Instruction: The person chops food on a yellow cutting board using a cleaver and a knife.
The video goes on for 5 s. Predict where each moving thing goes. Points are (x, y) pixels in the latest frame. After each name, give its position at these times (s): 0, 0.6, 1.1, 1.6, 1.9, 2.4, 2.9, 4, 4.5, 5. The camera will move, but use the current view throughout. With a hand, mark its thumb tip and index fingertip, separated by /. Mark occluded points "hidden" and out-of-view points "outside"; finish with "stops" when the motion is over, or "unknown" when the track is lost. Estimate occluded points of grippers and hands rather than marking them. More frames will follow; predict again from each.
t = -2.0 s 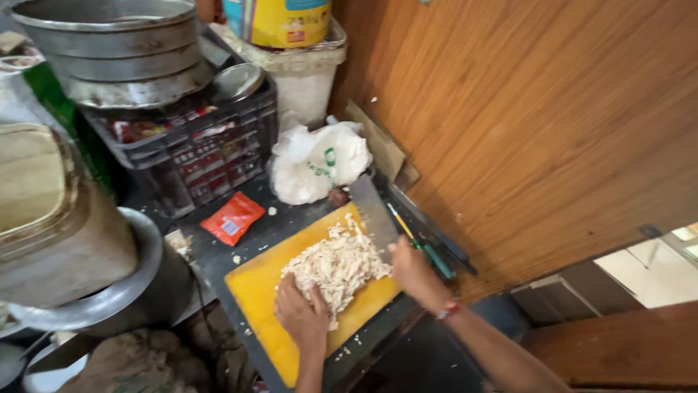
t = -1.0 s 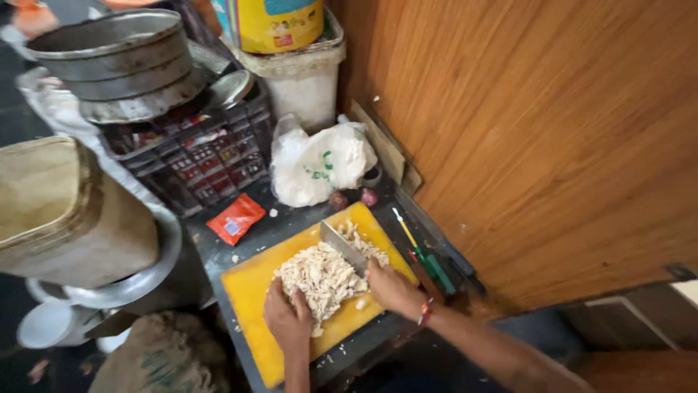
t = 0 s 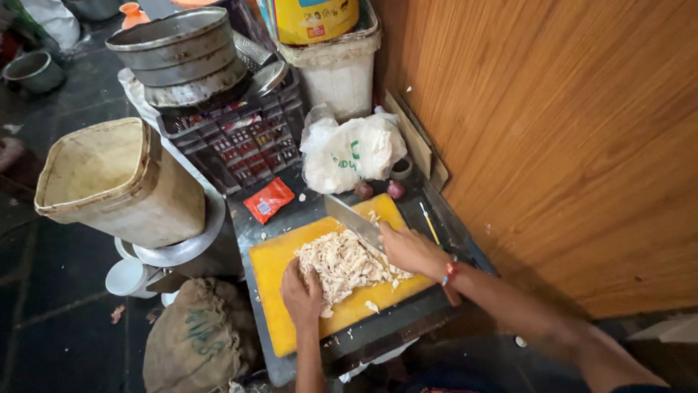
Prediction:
steel cleaver: (354, 222) (344, 228) (336, 239) (338, 245) (343, 249) (345, 259) (347, 248) (336, 253) (355, 248) (364, 262)
pile of shredded chicken: (344, 263) (344, 246) stops
left hand: (310, 268)/(297, 259) (331, 234)/(316, 201) (317, 252)/(307, 250) (311, 262)/(307, 264) (319, 264)/(311, 263) (321, 281)/(312, 283) (314, 273)/(311, 273) (313, 273)/(306, 273) (329, 268)/(319, 266) (333, 283)/(324, 284)
right hand: (385, 241)/(389, 235) (363, 230)/(360, 222) (348, 241)/(360, 227) (350, 241)/(367, 227) (351, 247)/(363, 231) (357, 260)/(373, 241) (362, 247)/(381, 231) (346, 256)/(363, 236) (370, 248)/(384, 232) (379, 263)/(398, 249)

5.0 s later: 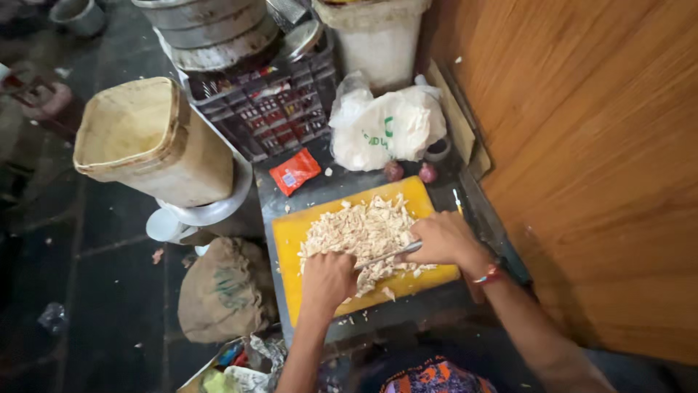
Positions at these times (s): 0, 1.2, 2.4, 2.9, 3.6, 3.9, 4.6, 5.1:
steel cleaver: (387, 257) (375, 265) (375, 264) (375, 261) (378, 241) (380, 252) (388, 250) (393, 252)
left hand: (353, 274)/(344, 274) (339, 278)/(336, 277) (349, 279)/(340, 276) (343, 267)/(334, 266) (354, 251)/(346, 247) (362, 265)/(348, 255) (347, 260)/(345, 262) (366, 263)/(353, 261)
right hand: (404, 262)/(426, 247) (393, 258)/(405, 251) (406, 258)/(403, 251) (405, 246)/(405, 239) (403, 237)/(408, 229) (407, 248)/(408, 240) (416, 241)/(419, 240) (419, 250)/(425, 244)

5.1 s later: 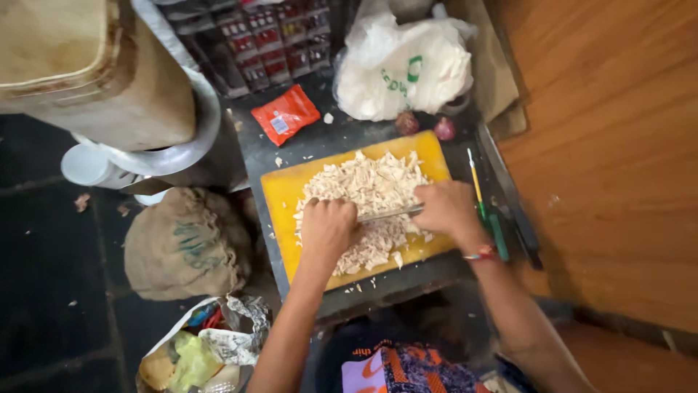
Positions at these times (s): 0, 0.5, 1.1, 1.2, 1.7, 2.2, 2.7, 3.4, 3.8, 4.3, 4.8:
steel cleaver: (388, 214) (411, 222) (415, 224) (411, 224) (411, 226) (404, 220) (380, 200) (403, 182) (431, 168) (383, 212) (370, 171)
left hand: (358, 225)/(344, 223) (376, 216)/(375, 215) (373, 227)/(368, 223) (373, 225)/(369, 224) (383, 227)/(375, 220) (384, 217)/(373, 210) (277, 232)/(256, 227) (297, 235)/(268, 222) (303, 230)/(266, 218) (288, 236)/(265, 220) (284, 237)/(264, 222)
right hand: (417, 211)/(422, 205) (434, 218)/(438, 211) (445, 219)/(449, 217) (444, 226)/(447, 221) (441, 223)/(441, 216) (430, 226)/(432, 219) (424, 226)/(435, 227) (453, 218)/(457, 227) (458, 189)/(473, 198) (430, 222)/(439, 216) (417, 213)/(426, 210)

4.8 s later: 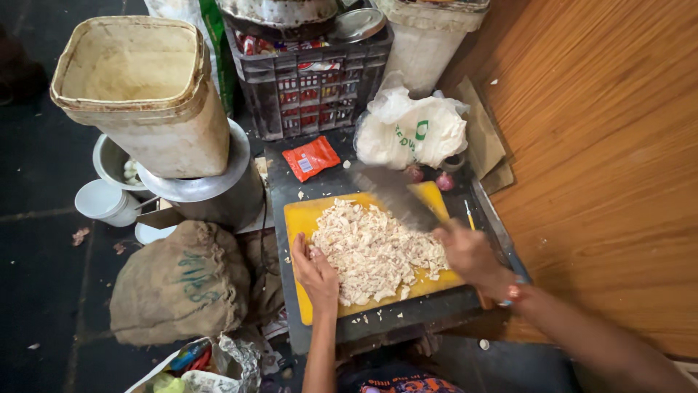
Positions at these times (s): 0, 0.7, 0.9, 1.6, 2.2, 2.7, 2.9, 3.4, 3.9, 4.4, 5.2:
steel cleaver: (398, 199) (373, 228) (379, 209) (363, 238) (371, 221) (374, 226) (361, 239) (370, 215) (371, 205) (365, 199) (366, 231)
left hand: (316, 250)/(300, 235) (300, 258)/(292, 240) (303, 263)/(289, 240) (320, 274)/(272, 250) (318, 269)/(269, 252) (319, 267)/(270, 252) (317, 267)/(268, 253) (322, 265)/(271, 254) (319, 262)/(272, 250) (322, 263)/(276, 249) (314, 262)/(270, 249)
right hand: (437, 235)/(443, 234) (413, 249)/(421, 244) (409, 254)/(417, 251) (404, 259)/(411, 255) (404, 260)/(409, 255) (403, 259)/(412, 257) (403, 258)/(411, 255) (416, 250)/(422, 247) (415, 238)/(419, 234) (406, 242)/(410, 236) (406, 252)/(410, 248)

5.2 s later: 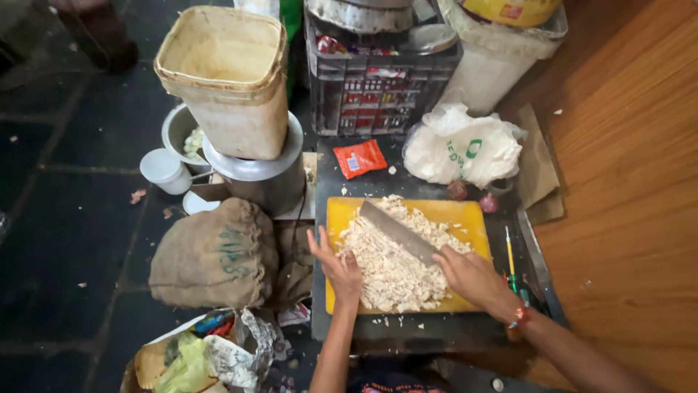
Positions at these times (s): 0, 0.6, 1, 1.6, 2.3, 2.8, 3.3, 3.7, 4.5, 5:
steel cleaver: (399, 233) (440, 219) (432, 206) (413, 266) (525, 301) (508, 297) (507, 303) (487, 285) (469, 231) (473, 256)
left hand: (348, 252)/(307, 234) (356, 248)/(315, 229) (358, 252)/(319, 232) (327, 235)/(319, 227) (381, 186)/(367, 195) (400, 195)/(395, 175) (395, 188)/(394, 180) (398, 207)/(399, 196) (404, 305)/(371, 250) (415, 303)/(393, 249)
right hand: (436, 259)/(441, 256) (478, 256)/(483, 257) (455, 224)/(463, 222) (460, 282)/(466, 274) (510, 330)/(500, 335) (486, 323)/(479, 328) (494, 336)/(494, 327) (505, 321)/(500, 333) (493, 268)/(497, 279) (485, 294)/(489, 309)

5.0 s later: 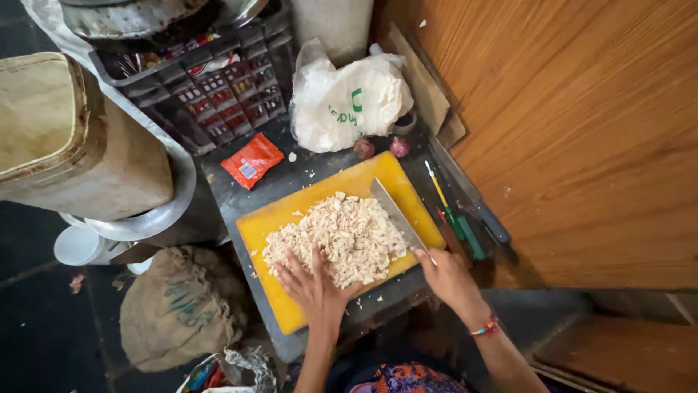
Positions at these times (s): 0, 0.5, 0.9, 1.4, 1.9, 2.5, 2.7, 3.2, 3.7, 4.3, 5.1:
steel cleaver: (398, 217) (388, 224) (351, 297) (375, 283) (368, 262) (402, 268) (376, 253) (345, 281) (381, 284) (411, 207) (381, 288)
pile of shredded chicken: (340, 240) (339, 238) (330, 246) (337, 241) (339, 240) (330, 245) (326, 243) (332, 242) (328, 238) (341, 240) (336, 241)
left hand: (362, 286)/(315, 247) (346, 281)/(302, 236) (269, 268)/(253, 254) (290, 243)/(276, 226) (293, 224)/(292, 209) (284, 287)/(266, 272) (279, 286)/(268, 269) (241, 268)/(248, 249) (292, 254)/(266, 242) (298, 233)/(286, 214) (307, 209)/(307, 191)
right hand: (420, 252)/(430, 262) (438, 249)/(445, 240) (399, 280)/(403, 271) (419, 263)/(423, 256) (411, 241)/(422, 229) (446, 255)/(456, 246) (418, 234)/(431, 225) (387, 270)/(396, 261) (429, 274)/(430, 265) (442, 236)/(446, 239) (427, 279)/(431, 270)

